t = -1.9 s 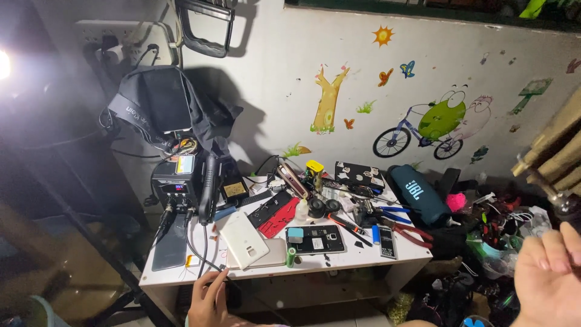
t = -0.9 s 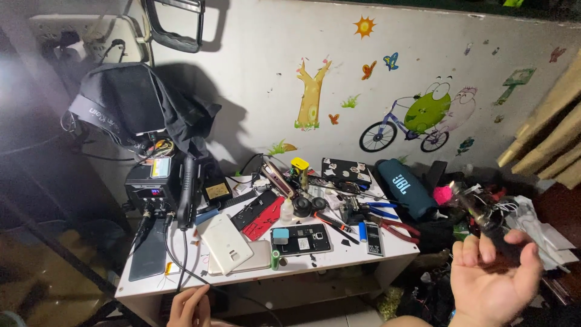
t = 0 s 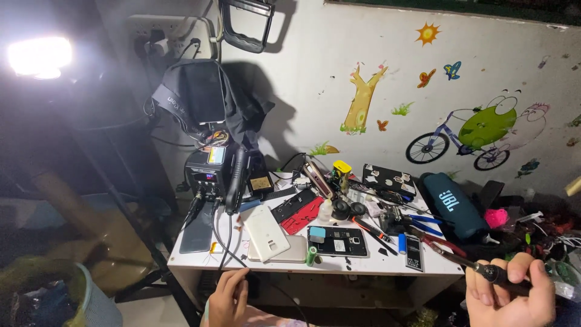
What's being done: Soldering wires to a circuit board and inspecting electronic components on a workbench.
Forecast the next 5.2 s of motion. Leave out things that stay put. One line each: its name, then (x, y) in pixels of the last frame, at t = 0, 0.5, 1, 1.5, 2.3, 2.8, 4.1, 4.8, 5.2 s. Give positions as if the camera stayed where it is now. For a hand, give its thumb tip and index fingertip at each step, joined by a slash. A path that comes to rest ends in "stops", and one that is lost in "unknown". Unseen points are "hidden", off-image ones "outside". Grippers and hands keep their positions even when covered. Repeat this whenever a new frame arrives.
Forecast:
black soldering iron: (490, 272) (502, 269) (520, 268) (493, 264) (411, 239) (436, 245) (430, 251) stops
left hand: (244, 283)/(247, 269) (245, 283)/(247, 270) (242, 282)/(247, 272) (242, 283)/(249, 272) (245, 285)/(251, 272) (244, 286)/(251, 273) (251, 286)/(255, 286) stops
right hand: (535, 260)/(511, 281) (547, 264)/(521, 278) (565, 278)/(542, 284) (493, 244)/(459, 257) (401, 249)/(409, 228) (419, 239)/(433, 228) (414, 236)/(422, 237) stops

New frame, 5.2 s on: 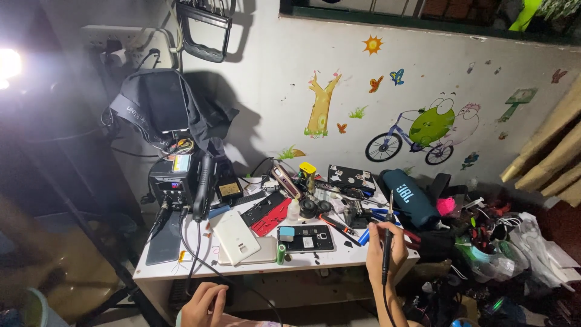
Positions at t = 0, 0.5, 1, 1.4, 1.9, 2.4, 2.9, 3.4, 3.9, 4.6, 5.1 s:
light blue cylindrical battery: (219, 211) (219, 211) (219, 211) hidden hidden hidden (281, 241) (286, 272) (289, 303) (304, 310) (308, 317)
left hand: (222, 290)/(227, 290) (223, 291)/(227, 288) (235, 236)/(235, 233) (234, 221)/(226, 223) (232, 214)/(228, 205) (236, 194)/(249, 189) (278, 243)/(287, 226) (284, 276)/(277, 242) (267, 279)/(315, 276) (297, 309)/(310, 272) outside/(300, 308)

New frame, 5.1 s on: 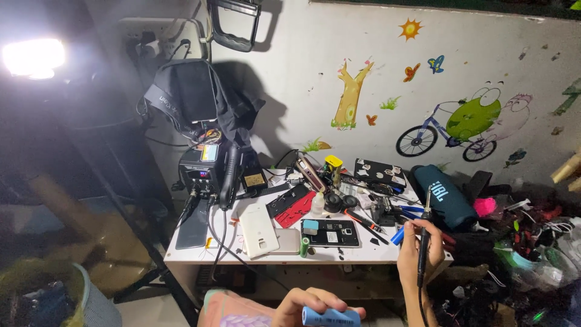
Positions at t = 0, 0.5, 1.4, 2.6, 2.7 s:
left hand: (310, 325)/(321, 305) outside/(321, 307) outside/(323, 308) (259, 189)/(270, 182) (263, 190)/(270, 188)

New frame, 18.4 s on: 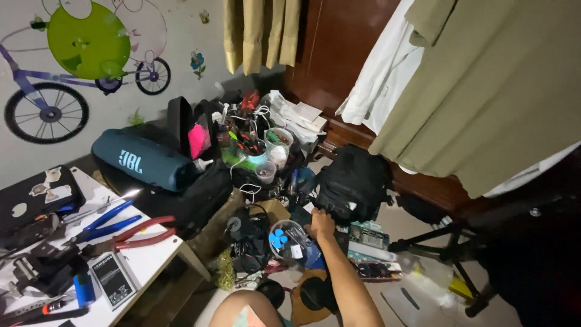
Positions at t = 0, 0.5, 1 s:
dark blue smartphone: (317, 209) (314, 200) (353, 186)
right hand: (304, 225)/(314, 212) (321, 205)/(326, 199) (342, 199)/(350, 200)

